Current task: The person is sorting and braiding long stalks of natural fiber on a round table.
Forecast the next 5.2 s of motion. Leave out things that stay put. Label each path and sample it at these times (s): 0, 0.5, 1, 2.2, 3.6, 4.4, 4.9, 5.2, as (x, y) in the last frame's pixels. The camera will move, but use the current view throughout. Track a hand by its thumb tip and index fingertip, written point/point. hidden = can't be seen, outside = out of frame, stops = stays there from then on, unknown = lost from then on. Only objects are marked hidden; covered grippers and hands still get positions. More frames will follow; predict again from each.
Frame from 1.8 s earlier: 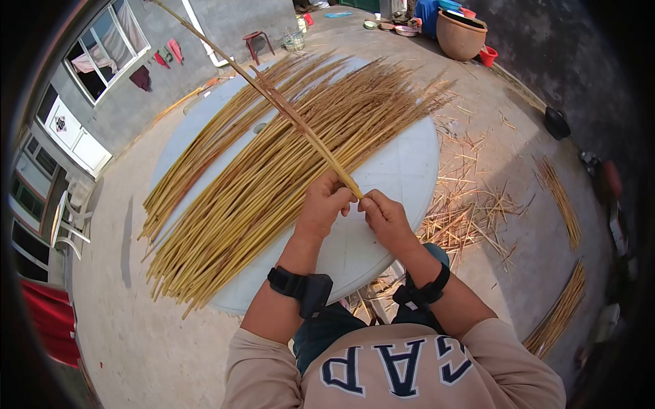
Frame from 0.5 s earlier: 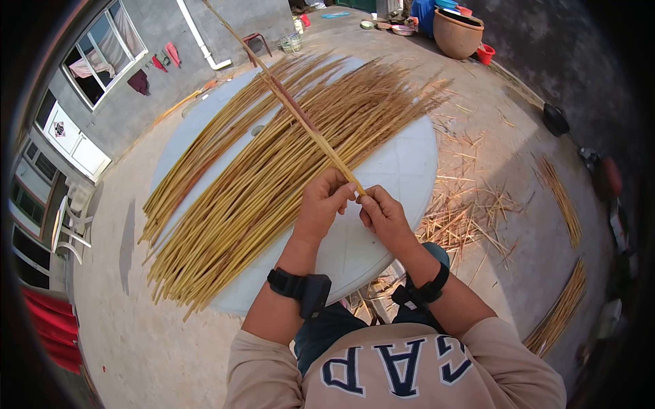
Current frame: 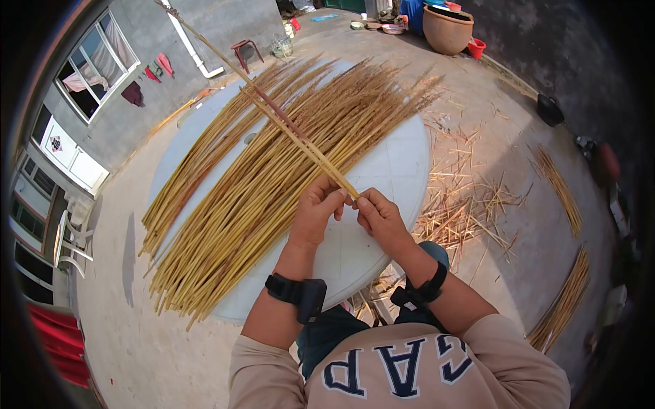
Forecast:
long yellow reed stalk: (278, 112) (294, 105) (308, 99) (320, 105) (466, 141) (465, 137) (450, 129) (465, 145)
reddish-brown husk strip: (292, 135) (271, 166) (303, 165) hidden hidden hidden hidden hidden
left hand: (345, 191)/(346, 189) (343, 182)/(347, 198) (350, 188)/(349, 208) (335, 179)/(340, 180) (358, 199)/(352, 206) (357, 199)/(355, 213) (351, 196)/(349, 208) (352, 199)/(348, 202)
right hand: (362, 199)/(357, 209) (367, 195)/(361, 207) (370, 189)/(364, 205) (371, 191)/(371, 174) (371, 198)/(366, 199) (371, 200)/(367, 199) (383, 184)/(374, 186) (385, 184)/(376, 191)

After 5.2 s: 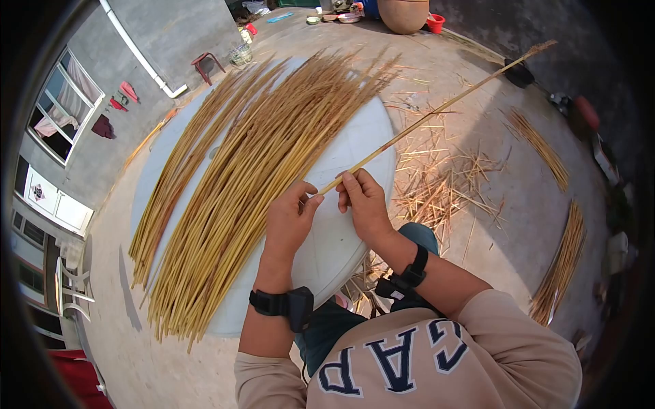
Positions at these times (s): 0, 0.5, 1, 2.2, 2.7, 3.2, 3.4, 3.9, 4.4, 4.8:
long yellow reed stalk: (425, 119) (393, 108) (276, 135) (227, 144) (231, 142) (277, 101) (347, 86) (249, 130) (221, 143) (219, 144)
thin husk strip: hidden hidden hidden hidden hidden (229, 143) (194, 167) (401, 132) hidden hidden
left hand: (316, 196)/(313, 199) (325, 196)/(329, 205) (308, 186)/(305, 180) (266, 181)/(272, 194) (269, 179)/(275, 191) (279, 183)/(283, 194) (244, 182)/(252, 193) (330, 195)/(334, 179) (268, 177)/(274, 177) (262, 176)/(274, 179)
right hand: (346, 175)/(338, 183) (337, 182)/(334, 188) (318, 204)/(315, 212) (310, 216)/(312, 222) (316, 209)/(316, 219) (330, 187)/(326, 198) (351, 175)/(343, 185) (313, 212)/(320, 211) (307, 218)/(316, 219) (309, 216)/(312, 217)

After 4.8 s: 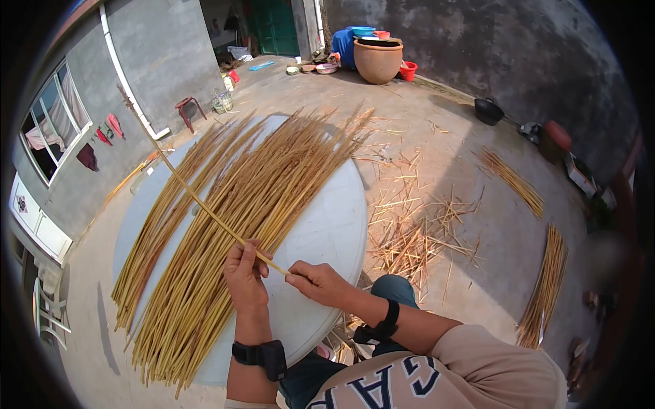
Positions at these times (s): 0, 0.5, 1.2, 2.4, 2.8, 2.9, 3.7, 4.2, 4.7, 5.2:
long yellow reed stalk: (205, 209) (226, 190) (252, 168) (211, 210) (211, 213) (213, 213) (219, 208) (230, 234) (216, 233) (211, 227)
long red and tan husk strip: hidden (191, 208) (169, 231) (303, 213) (303, 213) (303, 213) (303, 213) (303, 213) (321, 205) hidden
left hand: (245, 242)/(255, 244) (254, 244)/(264, 257) (252, 249)/(264, 259) (242, 243)/(254, 244) (246, 243)/(255, 249) (247, 243)/(256, 249) (247, 243)/(252, 247) (234, 244)/(237, 244) (229, 243)/(232, 237) (229, 243)/(231, 235)
right hand: (289, 278)/(291, 278) (297, 269)/(298, 275) (308, 258)/(306, 265) (291, 276)/(295, 283) (296, 273)/(296, 278) (296, 273)/(297, 278) (293, 276)/(294, 272) (326, 243)/(324, 247) (342, 245)/(348, 240) (304, 266)/(301, 262)

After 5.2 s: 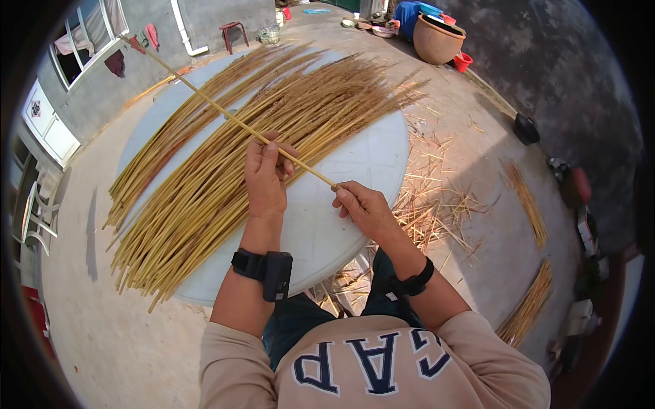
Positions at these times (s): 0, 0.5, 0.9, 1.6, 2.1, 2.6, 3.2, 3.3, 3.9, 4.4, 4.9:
long yellow reed stalk: (249, 129) (241, 118) (249, 118) (272, 111) (308, 95) (190, 107) (169, 150) (173, 150) (173, 150) hidden hidden
left hand: (271, 143)/(276, 135) (271, 141)/(280, 135) (276, 141)/(288, 137) (283, 141)/(296, 140) (298, 144)/(302, 146) (144, 217)/(143, 213) (115, 236)/(114, 228) (115, 234)/(112, 226) (140, 219)/(137, 208) (143, 221)/(141, 214) (140, 231)/(139, 218)
right hand: (344, 188)/(339, 185) (320, 196)/(320, 197) (322, 204)/(329, 205) (409, 157)/(392, 157) (337, 194)/(332, 192) (336, 199)/(332, 195) stops

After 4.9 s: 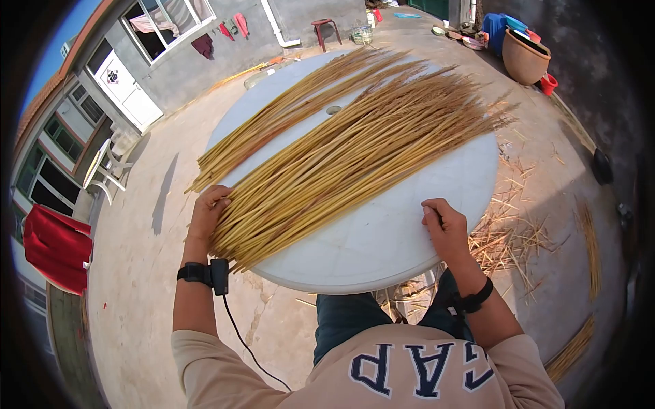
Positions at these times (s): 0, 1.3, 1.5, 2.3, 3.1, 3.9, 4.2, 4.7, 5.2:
reed stalk with brown husk: hidden (291, 92) (270, 70) (457, 80) (433, 83) (447, 108) (388, 92) (357, 97) (415, 83)
dark curved husk strip: hidden hidden hidden hidden hidden hidden (443, 118) (481, 101) hidden
left hand: (229, 203)/(231, 191) (207, 178)/(211, 176) (212, 167)/(218, 166) (405, 176)/(414, 178) (422, 195)/(413, 205) (416, 191)/(405, 196) (403, 175)/(398, 185) (371, 158)/(376, 169) (406, 180)/(399, 189)
right hand: (428, 211)/(425, 207) (428, 210)/(426, 207) (428, 210)/(427, 206) (432, 205)/(427, 203) (424, 172)/(420, 178) (425, 181)/(418, 184) (432, 177)/(429, 182) (493, 165)/(485, 166) (442, 171)/(425, 169)

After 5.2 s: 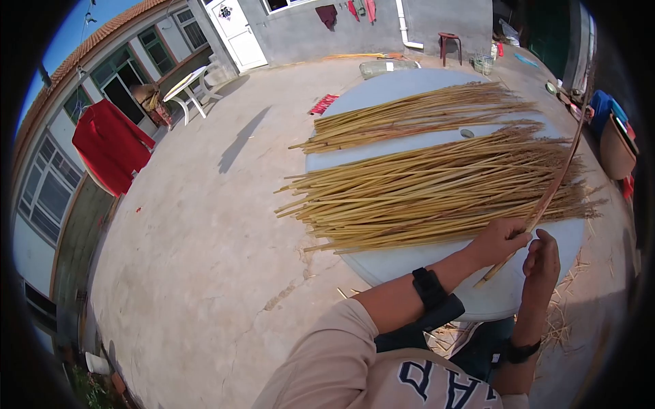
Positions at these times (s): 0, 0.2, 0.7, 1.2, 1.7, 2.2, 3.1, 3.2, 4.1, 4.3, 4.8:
reed stalk with brown husk: (568, 158) (543, 165) (559, 197) (562, 204) (560, 199) (560, 195) (536, 164) (538, 166) (528, 168) stops
tan husk strip: hidden hidden (548, 222) (548, 234) (551, 232) (549, 228) (600, 282) hidden hidden hidden hidden
left hand: (529, 238)/(518, 242) (528, 241)/(521, 246) (527, 249)/(522, 255) (523, 253)/(519, 254) (525, 252)/(523, 254) (527, 248)/(521, 253) (525, 222)/(523, 232) (526, 223)/(524, 233) (526, 223)/(527, 232) (525, 224)/(528, 232) (524, 230)/(521, 233)
right hand: (555, 243)/(543, 235) (539, 235)/(534, 229) (547, 237)/(547, 236) (536, 238)/(529, 242) (537, 241)/(532, 237) (533, 242)/(528, 240) (601, 272)/(590, 264) (582, 256)/(570, 254) (517, 251)/(512, 256) (517, 251)/(513, 257) (522, 250)/(520, 256)

